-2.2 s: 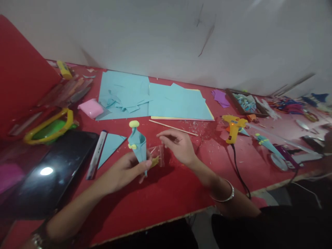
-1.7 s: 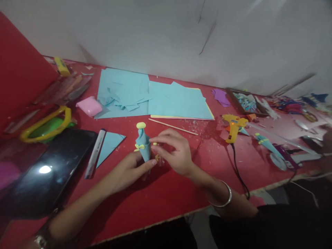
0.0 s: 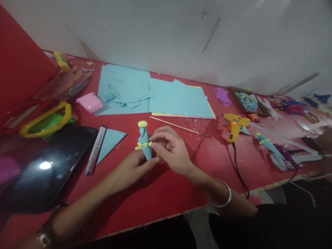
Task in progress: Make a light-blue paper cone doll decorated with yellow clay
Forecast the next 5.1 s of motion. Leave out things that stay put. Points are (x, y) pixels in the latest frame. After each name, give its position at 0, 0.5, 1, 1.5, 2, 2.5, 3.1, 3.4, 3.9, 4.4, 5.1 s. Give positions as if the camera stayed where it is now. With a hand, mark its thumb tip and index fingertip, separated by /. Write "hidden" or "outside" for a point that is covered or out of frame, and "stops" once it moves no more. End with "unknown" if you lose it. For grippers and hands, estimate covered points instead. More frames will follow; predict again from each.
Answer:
light-blue paper cone doll with yellow trim: (145, 144) (146, 145) (146, 145) (136, 138) (129, 132) (132, 132) (133, 133) (134, 133) (134, 134) (138, 138) (140, 142)
small clear zip bag of yellow clay: hidden hidden hidden (154, 154) (148, 147) (147, 150) (148, 150) (150, 148) (151, 147) (154, 151) (156, 153)
left hand: (160, 158)/(154, 167) (161, 158)/(155, 167) (161, 159)/(158, 166) (153, 148)/(148, 160) (149, 141)/(147, 154) (150, 141)/(146, 156) (151, 143)/(146, 159) (151, 143)/(144, 160) (151, 144)/(144, 161) (154, 150)/(148, 162) (157, 156)/(151, 164)
right hand: (151, 144)/(150, 143) (150, 146)/(152, 145) (153, 146)/(153, 146) (165, 141)/(164, 145) (157, 145)/(152, 143) (153, 148)/(149, 150) (155, 149)/(153, 153) (160, 137)/(159, 139) (164, 130)/(165, 134) (162, 132)/(159, 133) (163, 132)/(159, 135)

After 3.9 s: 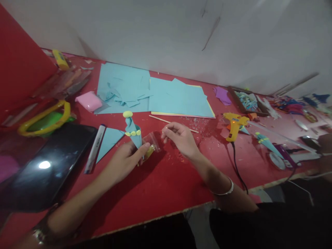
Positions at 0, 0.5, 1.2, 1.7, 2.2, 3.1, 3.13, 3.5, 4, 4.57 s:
light-blue paper cone doll with yellow trim: (133, 133) (137, 137) (139, 141) (141, 140) (144, 143) (145, 143) (145, 143) (145, 143) (145, 145) (135, 135)
small clear zip bag of yellow clay: (150, 146) (153, 150) (155, 152) (155, 151) (158, 158) (161, 161) (161, 161) (161, 161) (162, 161) (156, 155)
tiny yellow clay ball: hidden hidden hidden hidden (157, 141) (151, 144) (151, 144) (151, 143) (151, 145) hidden
left hand: (150, 143)/(143, 160) (153, 149)/(147, 161) (157, 155)/(150, 163) (155, 154)/(155, 160) (158, 159)/(156, 165) (159, 161)/(150, 170) (160, 161)/(150, 170) (159, 161)/(149, 170) (159, 163)/(150, 171) (153, 147)/(143, 164)
right hand: (163, 129)/(164, 133) (161, 131)/(159, 131) (162, 130)/(159, 133) (163, 130)/(164, 132) (156, 143)/(153, 139) (154, 144)/(147, 143) (154, 144)/(147, 142) (152, 144)/(148, 142) (153, 144)/(150, 144) (170, 133)/(169, 139)

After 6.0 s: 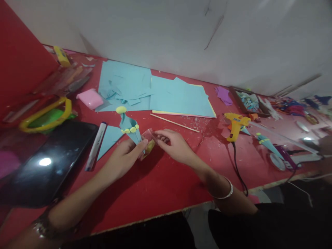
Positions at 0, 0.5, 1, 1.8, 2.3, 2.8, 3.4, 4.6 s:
left hand: (147, 140)/(142, 157) (149, 140)/(142, 158) (150, 140)/(142, 158) (149, 140)/(143, 158) (151, 142)/(144, 158) (150, 142)/(143, 159) (150, 142)/(142, 158) (150, 146)/(144, 156)
right hand: (157, 140)/(151, 135) (157, 143)/(149, 135) (159, 139)/(152, 140) (157, 148)/(154, 152) (155, 151)/(153, 153) (156, 143)/(155, 145) (159, 138)/(160, 136) (158, 136)/(159, 136)

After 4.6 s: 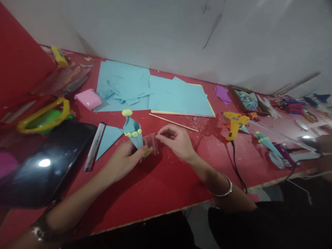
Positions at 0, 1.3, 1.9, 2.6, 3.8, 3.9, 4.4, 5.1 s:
light-blue paper cone doll with yellow trim: (134, 132) (148, 137) (145, 136) (145, 136) (149, 139) stops
small clear zip bag of yellow clay: (150, 146) (156, 150) stops
tiny yellow clay ball: (159, 133) hidden hidden hidden (150, 138) stops
left hand: (148, 146)/(143, 156) (153, 153)/(155, 149) (152, 148)/(149, 152) (151, 148)/(149, 156) (157, 150)/(151, 163) (157, 150)/(151, 162) (157, 150)/(152, 161) (155, 149)/(152, 159)
right hand: (157, 135)/(158, 136) (158, 135)/(152, 129) (157, 136)/(157, 132) (161, 132)/(161, 133) (154, 140)/(150, 140) (154, 140)/(150, 138) (155, 139)/(153, 137) (159, 136)/(156, 135)

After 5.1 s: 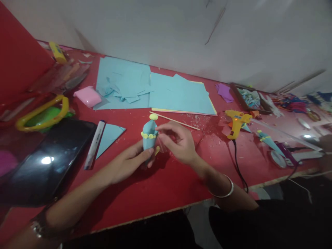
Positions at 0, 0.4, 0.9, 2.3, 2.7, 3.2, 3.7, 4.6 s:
light-blue paper cone doll with yellow trim: (149, 136) (138, 128) (135, 126) (139, 128) stops
small clear zip bag of yellow clay: (158, 148) (151, 150) (149, 144) (149, 150) (148, 152) (149, 153) (149, 153) (157, 148)
left hand: (155, 148)/(152, 158) (145, 137)/(144, 151) (144, 135)/(143, 148) (145, 137)/(143, 151) (145, 137)/(143, 151) (146, 137)/(143, 148) (146, 137)/(143, 150) (147, 138)/(145, 153)
right hand: (160, 134)/(156, 133) (163, 138)/(161, 140) (159, 141)/(156, 139) (159, 148)/(155, 150) (156, 156)/(155, 154) (157, 155)/(157, 155) (159, 157)/(158, 159) (166, 127)/(167, 128)

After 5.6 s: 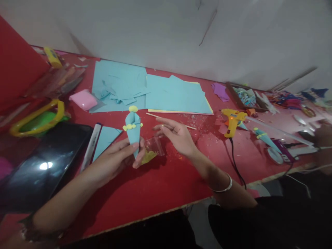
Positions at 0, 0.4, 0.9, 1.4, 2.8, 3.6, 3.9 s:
light-blue paper cone doll with yellow trim: (133, 129) (137, 130) (145, 132) (148, 133) (150, 135) (146, 133) (146, 135)
tiny yellow clay ball: (162, 126) (160, 128) (155, 133) (154, 134) (155, 136) (153, 133) (152, 136)
left hand: (143, 143)/(143, 150) (149, 147)/(146, 156) (147, 153)/(147, 158) (148, 155)/(146, 160) (149, 157)/(147, 162) (141, 160)/(139, 162) (136, 161)/(132, 165)
right hand: (161, 127)/(156, 122) (158, 130)/(156, 126) (155, 135)/(155, 135) (155, 135)/(154, 135) (155, 138)/(164, 128) (156, 140)/(162, 127) (151, 144)/(162, 131)

